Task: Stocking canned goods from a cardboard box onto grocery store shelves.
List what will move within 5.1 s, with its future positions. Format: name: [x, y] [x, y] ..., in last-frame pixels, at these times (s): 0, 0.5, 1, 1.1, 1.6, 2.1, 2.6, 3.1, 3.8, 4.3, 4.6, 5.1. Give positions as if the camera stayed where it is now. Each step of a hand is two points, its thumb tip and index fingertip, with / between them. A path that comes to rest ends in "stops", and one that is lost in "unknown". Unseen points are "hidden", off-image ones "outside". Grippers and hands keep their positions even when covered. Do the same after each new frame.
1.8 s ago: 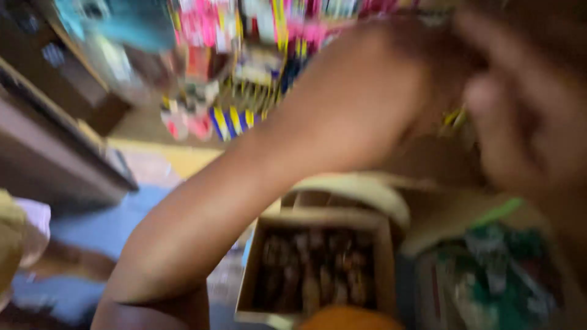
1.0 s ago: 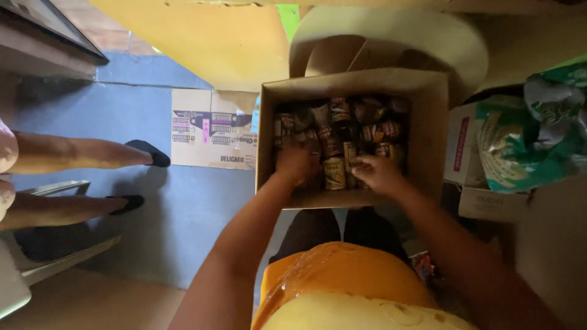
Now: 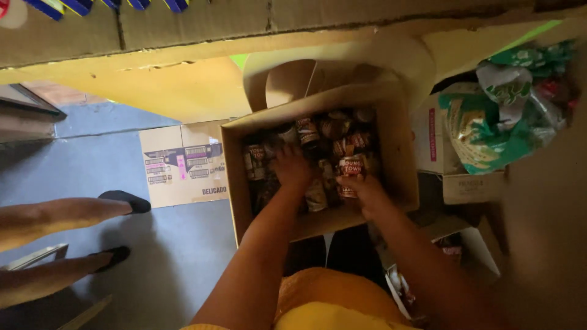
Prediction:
red Young's Town sardine can: [350, 174] [340, 174] [398, 119] [424, 84] outside outside outside outside outside outside outside hidden
red Young's Town sardine can: hidden [302, 168] [323, 125] [335, 89] outside outside outside outside outside outside outside hidden
left hand: [316, 166]/[293, 141] [313, 176]/[294, 158] [315, 133]/[315, 97] [328, 103]/[327, 57] outside [332, 13]/outside outside outside [349, 12]/outside [351, 4]/outside [387, 22]/outside unknown
right hand: [341, 177]/[345, 172] [330, 183]/[334, 172] [387, 126]/[391, 106] [414, 95]/[425, 49] outside [371, 16]/outside [380, 21]/outside outside outside outside outside unknown

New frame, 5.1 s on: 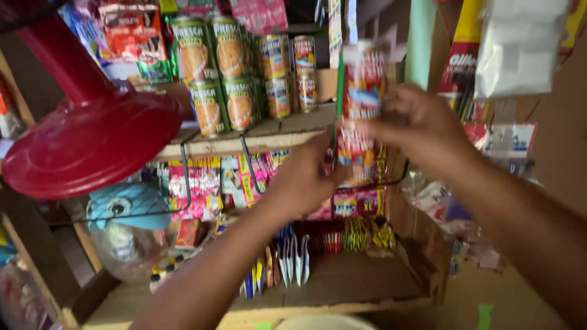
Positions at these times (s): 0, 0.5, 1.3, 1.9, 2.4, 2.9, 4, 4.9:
red Young's Town sardine can: [362, 81] [328, 45] [325, 57] [327, 58] [324, 54] hidden hidden hidden
red Young's Town sardine can: [358, 149] [331, 95] [325, 94] [322, 91] [320, 84] hidden hidden hidden
left hand: [358, 170]/[347, 131] [324, 107]/[312, 96] [322, 118]/[321, 122] [322, 119]/[322, 122] [323, 115]/[321, 117] [326, 171]/[321, 166] outside outside
right hand: [361, 127]/[362, 94] [325, 74]/[333, 52] [320, 89]/[337, 92] [331, 98]/[342, 92] [329, 101]/[330, 96] [343, 163]/[341, 156] outside outside

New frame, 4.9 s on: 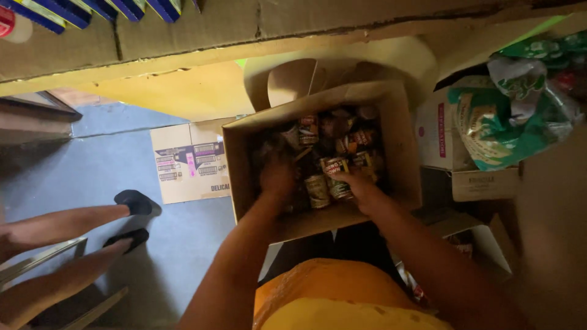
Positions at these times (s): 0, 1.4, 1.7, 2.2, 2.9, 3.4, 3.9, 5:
green Young's Town sardine can: [334, 167] [350, 174] [352, 178] [458, 57] outside outside outside outside
green Young's Town sardine can: hidden hidden [304, 164] outside outside outside outside [341, 7]
red can with pinkish lid: hidden hidden [319, 192] [410, 21] outside outside stops
left hand: [296, 169]/[289, 157] [323, 146]/[307, 141] [322, 197]/[313, 175] [414, 69]/outside [363, 18]/outside [320, 56]/[340, 34] [346, 31]/outside [354, 42]/outside
right hand: [333, 173]/[334, 170] [342, 186]/[348, 169] [345, 183]/[349, 171] [438, 65]/[465, 23] outside [444, 17]/outside [437, 31]/outside outside

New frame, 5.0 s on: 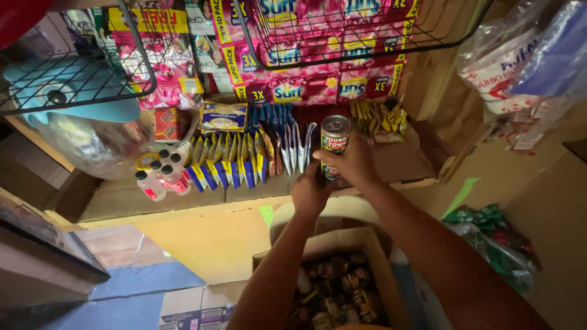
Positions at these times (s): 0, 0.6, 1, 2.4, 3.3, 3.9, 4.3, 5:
green Young's Town sardine can: [335, 138] [354, 126] outside outside outside hidden hidden hidden
green Young's Town sardine can: [331, 168] [349, 172] [427, 61] outside outside hidden hidden hidden
left hand: [340, 182]/[321, 165] [362, 195]/[347, 163] [437, 108]/[407, 51] outside outside unknown
right hand: [315, 155]/[332, 131] [359, 159]/[358, 132] [457, 26]/outside outside outside outside unknown

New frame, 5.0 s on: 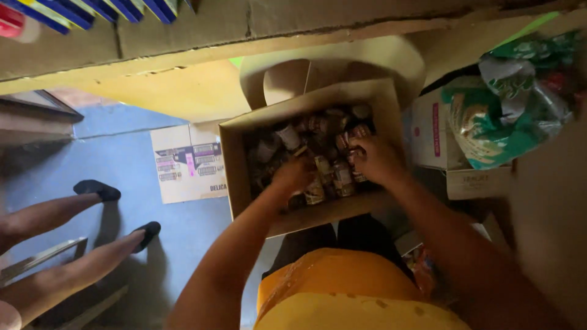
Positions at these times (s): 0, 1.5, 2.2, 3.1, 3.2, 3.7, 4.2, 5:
red sardine can with gold lid: [353, 138] [349, 151] outside outside outside outside outside outside
red Young's Town sardine can: hidden [321, 175] outside outside outside outside outside outside
left hand: [315, 176]/[307, 168] [334, 182]/[317, 162] outside outside outside outside outside [359, 16]/outside
right hand: [353, 157]/[351, 143] [345, 161]/[351, 132] outside outside outside outside outside outside

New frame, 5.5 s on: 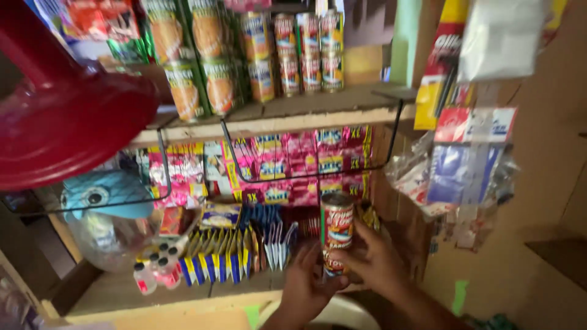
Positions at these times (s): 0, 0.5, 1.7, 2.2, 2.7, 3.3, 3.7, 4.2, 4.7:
red sardine can with gold lid: [338, 220] [347, 22] [280, 41] [281, 46] hidden hidden hidden hidden hidden
red Young's Town sardine can: [335, 260] [340, 96] [291, 84] [292, 84] hidden hidden hidden hidden hidden
left hand: [347, 280]/[326, 244] [350, 119]/[328, 76] [284, 81]/[281, 82] [291, 85]/[281, 84] [291, 177]/[289, 171] outside outside outside outside
right hand: [333, 254]/[344, 218] [339, 74]/[346, 43] [290, 70]/[296, 58] [291, 77]/[289, 64] [314, 187]/[311, 180] outside outside outside outside

